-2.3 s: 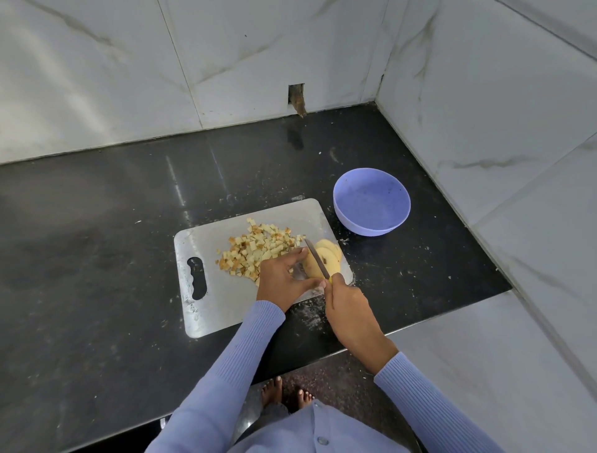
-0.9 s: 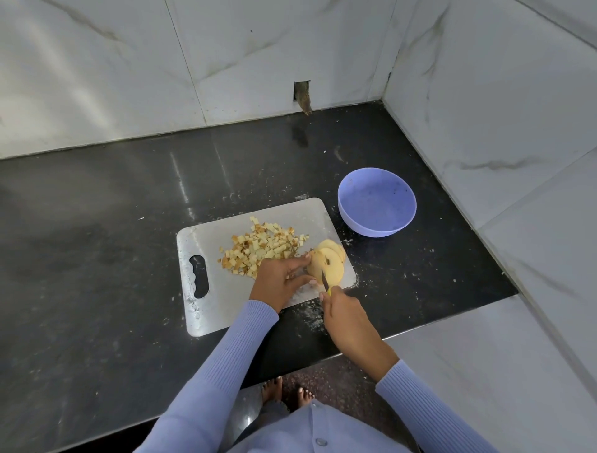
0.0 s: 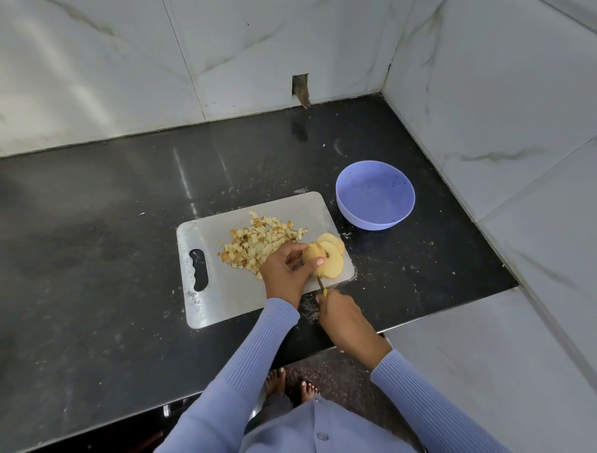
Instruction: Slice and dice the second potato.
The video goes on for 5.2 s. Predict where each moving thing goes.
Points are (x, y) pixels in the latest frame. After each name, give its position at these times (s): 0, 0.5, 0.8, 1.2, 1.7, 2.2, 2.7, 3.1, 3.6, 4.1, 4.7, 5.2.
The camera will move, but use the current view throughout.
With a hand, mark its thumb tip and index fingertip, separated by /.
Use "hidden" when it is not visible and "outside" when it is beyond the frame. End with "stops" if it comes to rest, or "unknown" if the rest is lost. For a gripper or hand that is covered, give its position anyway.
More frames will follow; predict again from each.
yellow-handled knife: (324, 290) (338, 307) (342, 306) (358, 285) (292, 253) (257, 228) (251, 265) (249, 292) (248, 294) (264, 304) (243, 296) (256, 307)
potato piece: (312, 255) (307, 261) (312, 263) (316, 262) (227, 292) stops
left hand: (321, 260)/(308, 247) (319, 265)/(308, 244) (324, 288)/(315, 247) (325, 282)/(317, 243) (243, 309)/(222, 274) (236, 297)/(213, 270) (227, 298)/(220, 282) (229, 300)/(224, 283) (229, 298)/(224, 284) (228, 301)/(224, 287) stops
right hand: (318, 295)/(322, 303) (335, 312)/(340, 326) (335, 306)/(340, 326) (353, 286)/(354, 307) (283, 256)/(290, 276) (245, 229)/(249, 246) (252, 274)/(258, 285) (248, 296)/(258, 304) (247, 298)/(258, 304) (261, 308)/(273, 316) (241, 300)/(253, 308) (253, 310)/(264, 315)

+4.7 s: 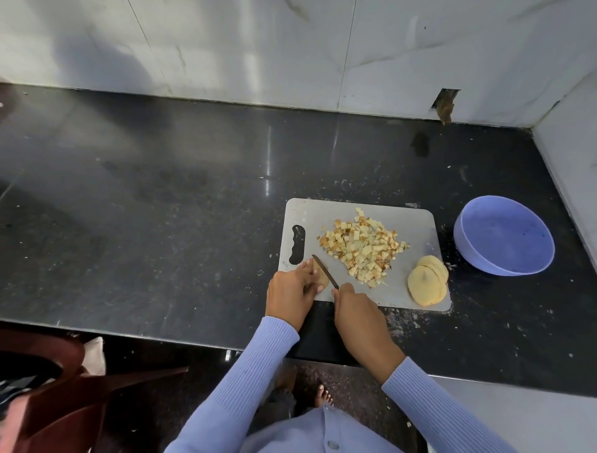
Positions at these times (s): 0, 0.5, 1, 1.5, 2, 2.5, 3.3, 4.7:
yellow-handled knife: (335, 285) (343, 300) (352, 303) (333, 286) (351, 313) (351, 303) (327, 285) (326, 287)
right hand: (333, 288)/(340, 299) (341, 302)/(348, 311) (351, 308)/(355, 320) (330, 287)/(338, 300) (349, 318)/(357, 329) (351, 308)/(357, 322) (327, 290)/(332, 297) (328, 293)/(332, 299)

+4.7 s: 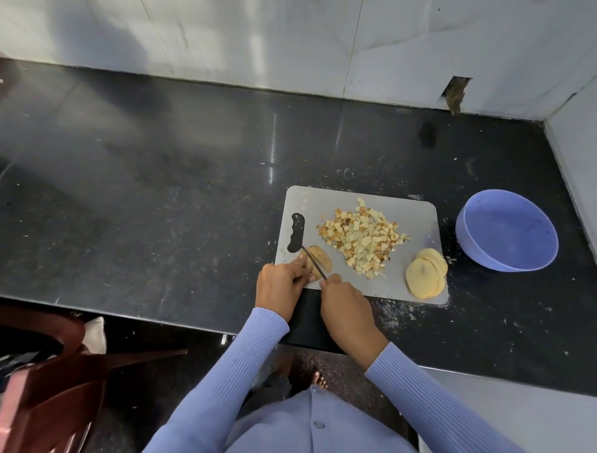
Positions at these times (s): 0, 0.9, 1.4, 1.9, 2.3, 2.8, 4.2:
yellow-handled knife: (324, 276) (349, 295) (326, 279) (320, 278) (333, 298) (351, 310) (325, 289)
right hand: (325, 282)/(329, 288) (350, 301)/(354, 316) (323, 281)/(332, 290) (324, 287)/(327, 288) (331, 301)/(338, 307) (348, 316)/(358, 327) (323, 291)/(330, 296)

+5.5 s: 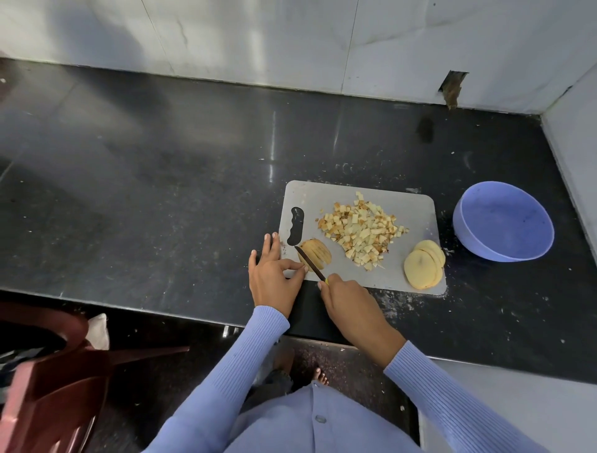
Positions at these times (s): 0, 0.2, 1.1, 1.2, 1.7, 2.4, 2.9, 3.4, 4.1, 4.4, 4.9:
yellow-handled knife: (321, 276) (321, 278) (345, 299) (347, 301) (379, 287) (347, 271) (337, 269) (350, 291) (337, 269) (333, 267) (348, 291)
left hand: (303, 265)/(302, 263) (304, 265)/(303, 265) (304, 264)/(303, 264) (304, 264)/(303, 262) (307, 260)/(327, 248) (319, 277)/(320, 258) (318, 271)/(320, 255) stops
right hand: (318, 278)/(326, 286) (319, 279)/(328, 285) (343, 305)/(352, 312) (346, 306)/(355, 313) (374, 291)/(380, 305) (343, 273)/(348, 288) (334, 271)/(339, 281) (348, 296)/(356, 308) (333, 271)/(340, 286) (328, 271)/(336, 281) (346, 296)/(353, 308)

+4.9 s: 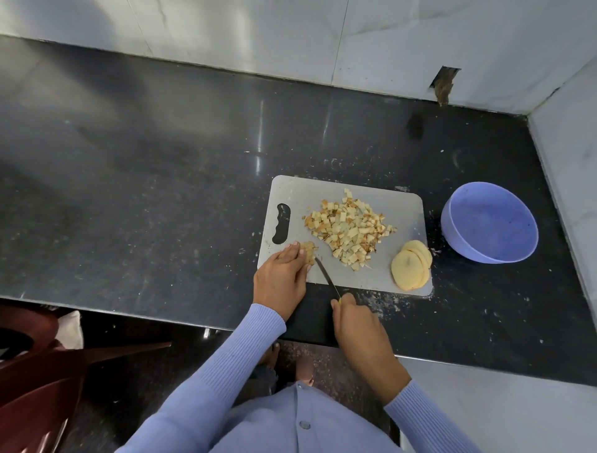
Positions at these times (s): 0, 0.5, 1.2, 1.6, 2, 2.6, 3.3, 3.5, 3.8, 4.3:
yellow-handled knife: (335, 292) (321, 273) (330, 290) (336, 298) (336, 281) (334, 281) (331, 285) (338, 280) (316, 273) (316, 273)
right hand: (332, 298)/(339, 310) (317, 275)/(324, 289) (325, 292)/(333, 302) (333, 300)/(340, 309) (331, 284)/(337, 297) (330, 283)/(336, 296) (327, 288)/(333, 300) (332, 282)/(337, 294) (312, 275)/(319, 288) (312, 273)/(319, 281)

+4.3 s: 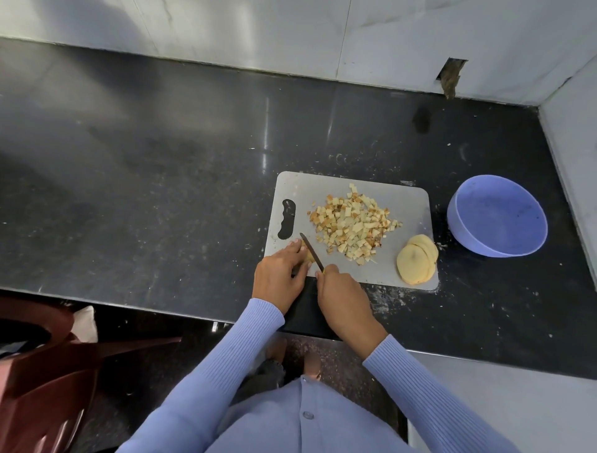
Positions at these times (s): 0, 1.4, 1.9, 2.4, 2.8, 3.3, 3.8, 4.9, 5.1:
yellow-handled knife: (321, 267) (320, 263) (326, 269) (319, 269) (327, 285) (333, 288) (337, 293) (334, 261) (325, 262)
right hand: (317, 268)/(324, 276) (317, 264)/(325, 275) (321, 271)/(330, 285) (315, 271)/(323, 280) (325, 288)/(333, 295) (329, 289)/(337, 299) (334, 296)/(342, 303) (329, 263)/(335, 276) (322, 266)/(327, 280)

